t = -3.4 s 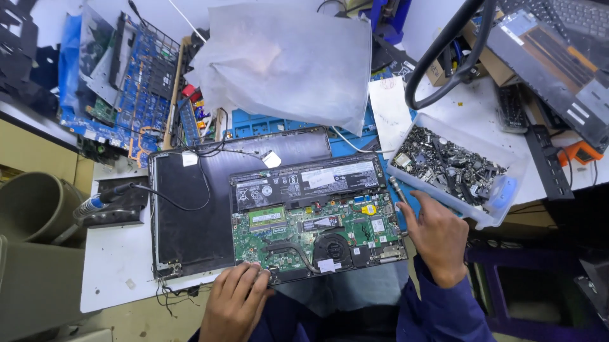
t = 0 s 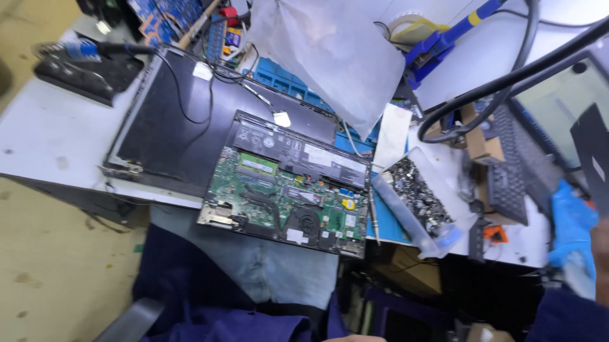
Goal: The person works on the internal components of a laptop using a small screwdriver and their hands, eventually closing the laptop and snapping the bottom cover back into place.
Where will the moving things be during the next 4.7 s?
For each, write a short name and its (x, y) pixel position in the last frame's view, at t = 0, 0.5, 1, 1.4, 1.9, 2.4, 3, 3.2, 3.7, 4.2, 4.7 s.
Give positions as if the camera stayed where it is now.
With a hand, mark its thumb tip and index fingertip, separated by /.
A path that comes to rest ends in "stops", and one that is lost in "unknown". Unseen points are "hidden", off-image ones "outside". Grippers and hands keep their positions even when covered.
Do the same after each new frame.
black ThinkPad laptop: (288, 185) (288, 185) (288, 185) (288, 185) (309, 199) (295, 220) (253, 226) (241, 223) (244, 217) (226, 310) (258, 303)
black laptop bottom cover with stickers: hidden (554, 255) (330, 161) (299, 181) (280, 183) (279, 180) (275, 194) (281, 191) (294, 203) (264, 304) (308, 282)

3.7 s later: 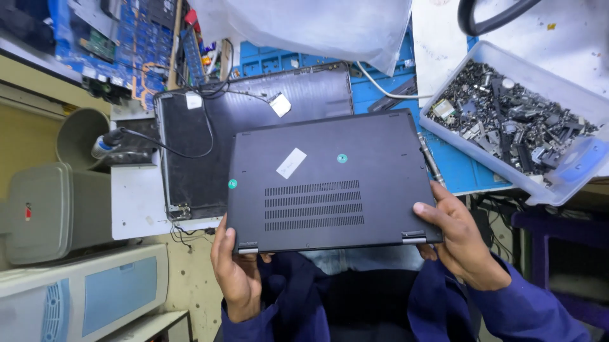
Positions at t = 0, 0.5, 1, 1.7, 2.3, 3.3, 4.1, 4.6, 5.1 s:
black ThinkPad laptop: (328, 185) (343, 269) (366, 262) (381, 256) (374, 256) (380, 253) (405, 243) (422, 231) (405, 248)
black laptop bottom cover with stickers: (328, 183) (340, 282) (363, 267) (361, 262) (337, 258) (319, 263) (273, 271) (293, 259) (329, 253)
left hand: (232, 232)/(231, 206) (273, 282)/(255, 270) (286, 277)/(278, 264) (307, 267)/(290, 254) (293, 266)/(276, 250) (254, 275)/(270, 251) (253, 276)/(261, 258) (242, 271)/(254, 253) (284, 264)/(263, 252)
right hand: (415, 206)/(408, 179) (426, 262)/(416, 254) (435, 268)/(438, 246) (411, 265)/(423, 243) (358, 258)/(361, 247) (345, 267)/(346, 245) (263, 269)/(271, 260) (325, 258)/(328, 241) (355, 260)/(354, 234)

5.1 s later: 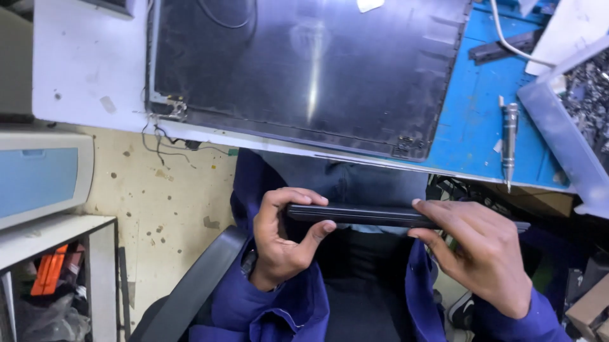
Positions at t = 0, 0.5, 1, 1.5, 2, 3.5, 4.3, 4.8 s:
black ThinkPad laptop: (395, 214) (411, 218) (398, 225) (412, 234) (416, 234) (433, 219) (381, 213) (388, 210)
black laptop bottom cover with stickers: (395, 222) (410, 226) (389, 236) (405, 246) (414, 245) (431, 233) (369, 226) (375, 217)
left hand: (334, 222)/(308, 201) (346, 218)/(323, 202) (496, 251)/(473, 241) (518, 262)/(487, 249) (534, 256)/(500, 239) (491, 250)/(464, 207) (479, 243)/(469, 202) (477, 236)/(460, 213)
right hand: (414, 234)/(421, 204) (490, 241)/(498, 225) (486, 256)/(484, 235) (506, 266)/(503, 242) (498, 257)/(488, 230) (468, 249)/(480, 211) (487, 237)/(484, 207) (462, 232)/(500, 225)

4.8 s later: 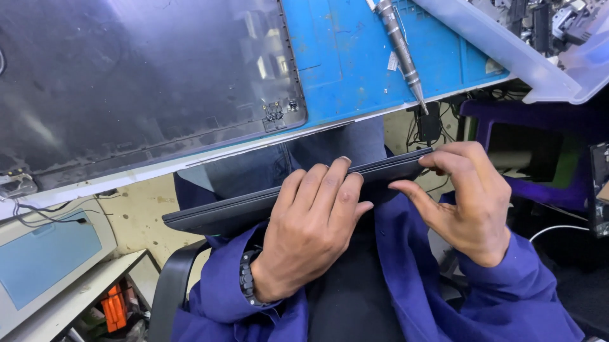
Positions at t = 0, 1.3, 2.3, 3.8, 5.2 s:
black ThinkPad laptop: (281, 199) (289, 211) (318, 237) (332, 202) (335, 208)
black laptop bottom cover with stickers: (266, 215) (281, 237) (417, 262) (382, 216) (339, 221)
left hand: (373, 201)/(354, 176) (380, 221)/(355, 227) unknown
right hand: (392, 183)/(429, 160) (425, 225)/(432, 213) (458, 247)/(475, 234) (446, 211)/(453, 197) (447, 220)/(465, 198)

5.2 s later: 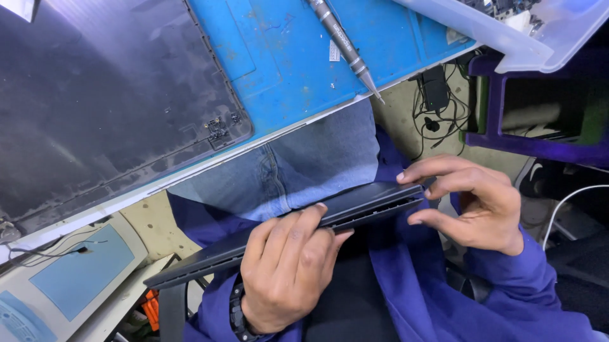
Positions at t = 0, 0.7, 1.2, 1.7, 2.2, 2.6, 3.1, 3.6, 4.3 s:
black ThinkPad laptop: (281, 228) (287, 217) (304, 197) (302, 265) (251, 278) (268, 264) (257, 249) (250, 232) (249, 221)
black laptop bottom cover with stickers: (285, 241) (291, 223) (325, 219) (308, 278) (236, 296) (294, 278) (262, 268) (256, 252) (253, 242)
left hand: (351, 235)/(328, 235) (354, 210)/(331, 195) (339, 204)/(314, 186) (370, 283)/(322, 260) (369, 307)/(318, 289) outside/(249, 304) (273, 298)/(267, 269) (253, 269)/(254, 253) (253, 232)/(256, 226)
right hand: (411, 223)/(430, 197) (393, 192)/(392, 172) (371, 203)/(380, 164) (365, 270)/(374, 233) (374, 269)/(372, 226) (366, 248)/(358, 211) (383, 221)/(358, 210) (380, 200)/(361, 194) (373, 189)/(359, 187)

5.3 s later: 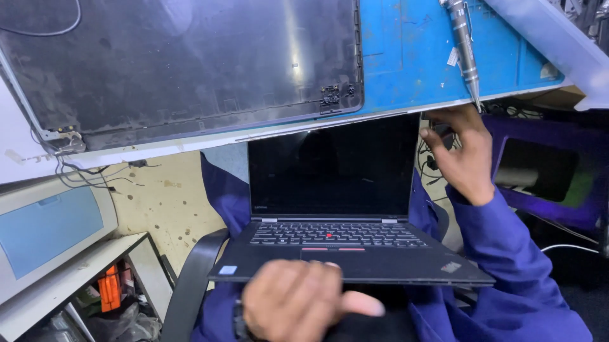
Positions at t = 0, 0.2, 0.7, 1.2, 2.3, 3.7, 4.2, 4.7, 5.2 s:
black ThinkPad laptop: (333, 219) (333, 220) (358, 209) (345, 221) (315, 152) (325, 267) (313, 251) (307, 242) (305, 248)
black laptop bottom cover with stickers: hidden hidden (360, 244) (345, 221) (315, 152) (320, 260) (310, 245) (304, 237) (301, 243)
left hand: (380, 302)/(333, 271) (206, 249)/(220, 244) (216, 267)/(206, 219) (205, 228)/(214, 186) (239, 252)/(229, 209) (319, 281)/(308, 260) (346, 270)/(342, 249) (364, 267)/(369, 248) (364, 268)/(364, 251)
right hand: (422, 136)/(430, 130) (484, 237)/(427, 222) (475, 241)/(486, 223) (475, 169)/(456, 148) (425, 202)/(438, 131) (343, 292)/(357, 266) (349, 288)/(369, 264) (373, 277)/(394, 265) (368, 289)/(386, 273)

